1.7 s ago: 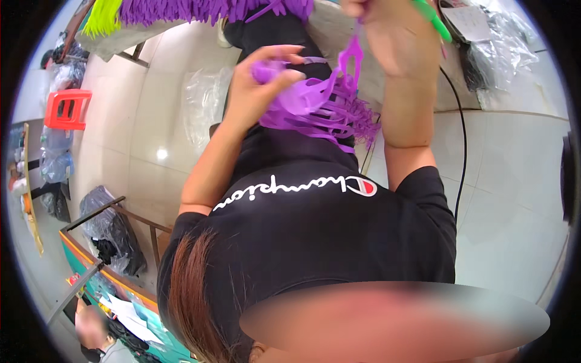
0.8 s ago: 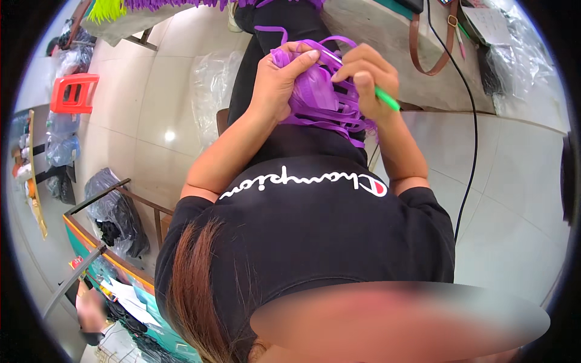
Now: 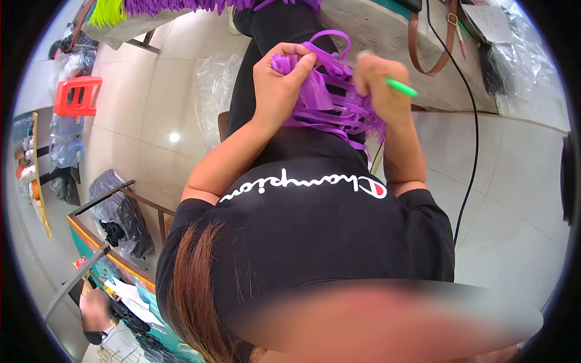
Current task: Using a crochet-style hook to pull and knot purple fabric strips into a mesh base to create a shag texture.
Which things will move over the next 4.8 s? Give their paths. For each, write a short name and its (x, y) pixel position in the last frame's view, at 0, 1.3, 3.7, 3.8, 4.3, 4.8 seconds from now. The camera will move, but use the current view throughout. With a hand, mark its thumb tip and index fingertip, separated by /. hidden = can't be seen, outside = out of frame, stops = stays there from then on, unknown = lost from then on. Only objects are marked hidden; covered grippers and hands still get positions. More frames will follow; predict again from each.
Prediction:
green-handled hook tool: (388, 83) (451, 72) outside outside (396, 63) (393, 69)
purple mesh fabric piece with strips: (322, 98) (319, 96) (310, 96) (331, 97) (345, 98) (358, 104)
purple fabric strip: (332, 56) (373, 61) hidden hidden hidden hidden
left hand: (314, 55)/(312, 55) (295, 53)/(292, 46) (298, 89)/(259, 37) (303, 82)/(263, 33) (317, 86)/(323, 69) (330, 72)/(340, 72)
right hand: (354, 61)/(358, 82) (431, 65)/(444, 70) unknown

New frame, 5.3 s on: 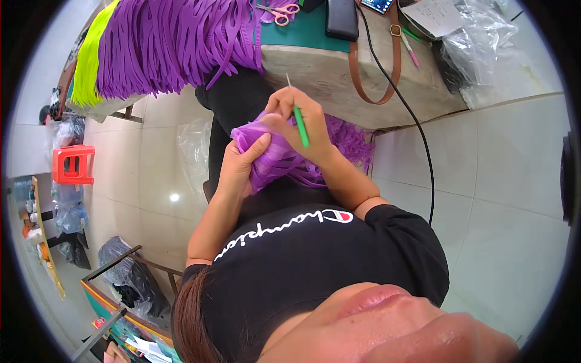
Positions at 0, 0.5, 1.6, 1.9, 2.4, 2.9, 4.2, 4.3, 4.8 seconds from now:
green-handled hook tool: (297, 112) (286, 120) (295, 78) (267, 146) (287, 112) (297, 124) (298, 120) (273, 132) (265, 129)
purple mesh fabric piece with strips: (289, 156) (250, 153) (249, 155) (239, 160) (250, 151) (259, 154) (240, 153) (230, 156) (230, 159)
purple fabric strip: hidden hidden hidden hidden hidden hidden (279, 143) (259, 154) (254, 151)
left hand: (266, 137)/(269, 129) (244, 139)/(246, 127) (232, 133)/(237, 132) (227, 130)/(231, 130) (235, 131)/(234, 131) (238, 139)/(223, 112) (205, 130)/(205, 122) (209, 133)/(210, 124) (215, 137)/(216, 126)
right hand: (268, 117)/(287, 113) (262, 130)/(262, 128) (280, 80)/(276, 82) (249, 142)/(247, 137) (264, 125)/(264, 128) (265, 132)/(289, 127) (326, 94)/(281, 121) (285, 107)/(257, 140) (258, 105)/(246, 139)

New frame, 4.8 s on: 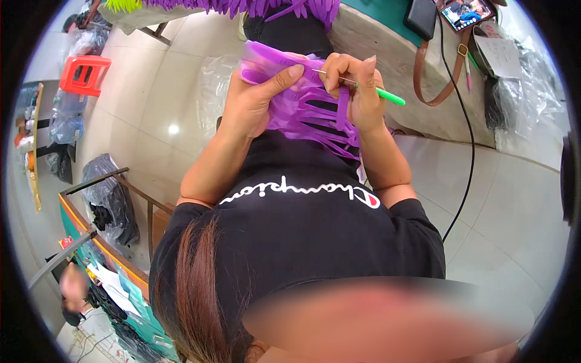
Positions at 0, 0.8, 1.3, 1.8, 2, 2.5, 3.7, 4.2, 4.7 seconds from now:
green-handled hook tool: (366, 87) (382, 89) (357, 111) (386, 75) (362, 48) (350, 84) (499, 142) (450, 70) (382, 20)
purple mesh fabric piece with strips: (304, 102) (327, 105) (307, 103) (322, 101) (322, 104) (335, 111) (308, 107) (325, 112) (335, 114)
purple fabric strip: (343, 104) (356, 105) (375, 106) (391, 108) (349, 37) (331, 63) (433, 102) (391, 57) (345, 47)
left hand: (297, 70)/(299, 59) (297, 63)/(301, 63) (305, 61)/(307, 67) (310, 62)/(310, 64) (305, 68)/(306, 66) (311, 77)/(311, 49) (223, 61)/(235, 59) (344, 99)/(338, 86) (347, 101)/(341, 98)
right hand: (376, 61)/(332, 87) (373, 64)/(346, 82) (343, 95)/(334, 93) (393, 56)/(363, 78) (363, 42)/(330, 44) (327, 70)/(332, 77) (515, 111)/(497, 108) (471, 64)/(431, 41) outside/(367, 2)

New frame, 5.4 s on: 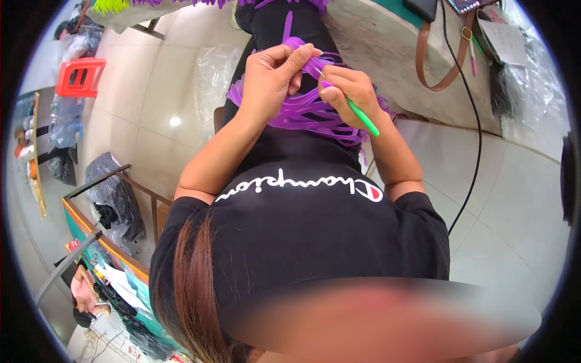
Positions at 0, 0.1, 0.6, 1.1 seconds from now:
green-handled hook tool: (350, 103) (347, 102) (340, 98) (366, 75)
right hand: (323, 90)/(330, 93) (319, 92)/(328, 91) (313, 86)/(328, 88) (330, 65)/(355, 73)

